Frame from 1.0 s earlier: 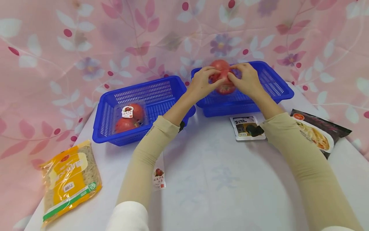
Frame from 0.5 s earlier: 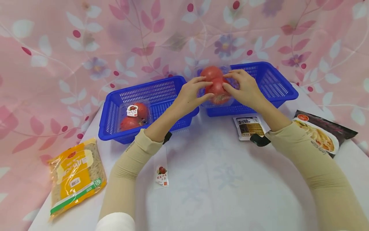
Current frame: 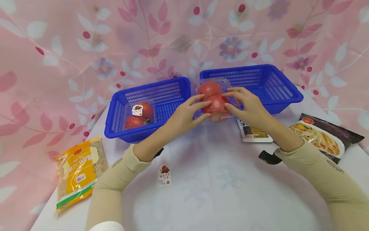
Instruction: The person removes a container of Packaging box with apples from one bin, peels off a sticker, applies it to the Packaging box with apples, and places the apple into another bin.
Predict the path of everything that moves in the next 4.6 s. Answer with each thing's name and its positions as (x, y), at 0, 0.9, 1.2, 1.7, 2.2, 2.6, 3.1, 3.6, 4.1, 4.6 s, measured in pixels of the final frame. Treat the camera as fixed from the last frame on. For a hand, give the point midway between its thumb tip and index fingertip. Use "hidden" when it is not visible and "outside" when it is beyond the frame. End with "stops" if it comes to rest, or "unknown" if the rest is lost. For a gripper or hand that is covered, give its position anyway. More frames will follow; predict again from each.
clear plastic box of red fruit: (214, 100) (219, 140) (215, 149) stops
printed fruit sticker: (165, 175) (165, 175) (165, 175) (165, 175) (165, 175) (165, 175) (165, 174) (167, 174) (169, 170) (173, 152)
white sticker backing strip: (164, 166) (164, 166) (164, 166) (164, 166) (164, 166) (164, 166) (166, 166) (170, 164) (174, 162) (172, 145)
left hand: (210, 110) (213, 159) (209, 166) (205, 168) (187, 164) (168, 162) (170, 168) (171, 170) (170, 166) (175, 151)
right hand: (224, 101) (232, 147) (227, 155) (225, 159) (226, 154) (225, 154) (225, 150) (225, 151) (225, 151) (218, 152)

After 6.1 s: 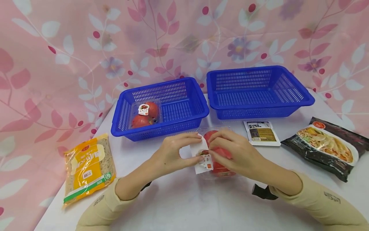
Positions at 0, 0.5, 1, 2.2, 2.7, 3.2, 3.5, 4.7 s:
printed fruit sticker: (205, 160) (207, 157) (210, 149) (221, 141) (221, 141) (222, 143) stops
white sticker backing strip: (199, 154) (194, 151) (190, 153) (168, 166) (164, 161) stops
left hand: (201, 151) (197, 157) (191, 158) (171, 167) (182, 159) (216, 151) (220, 153) (214, 167)
right hand: (210, 153) (212, 151) (215, 143) (225, 134) (223, 135) (222, 136) (221, 137) (222, 142)

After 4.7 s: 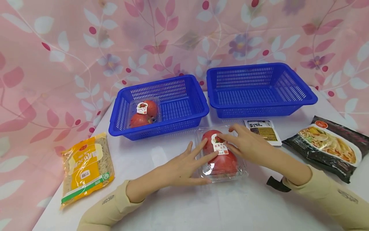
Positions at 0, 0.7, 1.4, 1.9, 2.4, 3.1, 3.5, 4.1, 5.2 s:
clear plastic box of red fruit: (220, 153) (219, 153) (211, 146) (198, 124) (181, 102) (175, 92) (174, 101) (176, 105) (176, 107)
printed fruit sticker: (220, 144) (219, 144) (212, 136) (197, 114) (181, 93) (174, 83) (173, 92) (175, 98) (176, 100)
left hand: (213, 168) (216, 165) (208, 162) (193, 141) (179, 112) (172, 98) (172, 104) (174, 109) (172, 109)
right hand: (221, 142) (221, 149) (219, 147) (206, 126) (188, 104) (179, 91) (178, 99) (179, 103) (180, 105)

